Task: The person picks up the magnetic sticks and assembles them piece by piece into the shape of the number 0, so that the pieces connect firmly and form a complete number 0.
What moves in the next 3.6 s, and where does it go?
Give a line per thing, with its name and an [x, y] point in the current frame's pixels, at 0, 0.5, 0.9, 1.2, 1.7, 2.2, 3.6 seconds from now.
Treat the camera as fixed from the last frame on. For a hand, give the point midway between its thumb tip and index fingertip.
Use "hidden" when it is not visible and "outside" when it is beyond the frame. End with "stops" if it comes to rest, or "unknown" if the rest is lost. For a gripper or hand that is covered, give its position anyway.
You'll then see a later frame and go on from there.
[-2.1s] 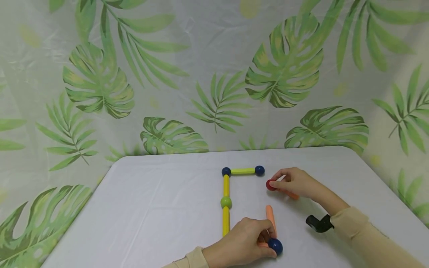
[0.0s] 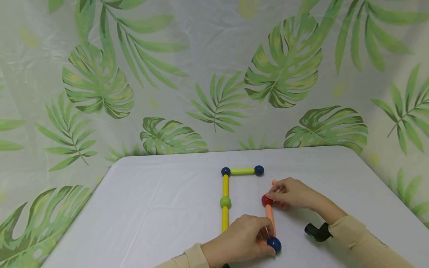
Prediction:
salmon-orange magnetic stick: [285, 190] [285, 190] [285, 190] [285, 190] [284, 188] [274, 178] [263, 185]
left hand: [275, 243] [252, 198] [233, 171] [230, 168] [234, 170] stops
right hand: [271, 197] [284, 184] [290, 185] [290, 189] [287, 189] [276, 181] [265, 188]

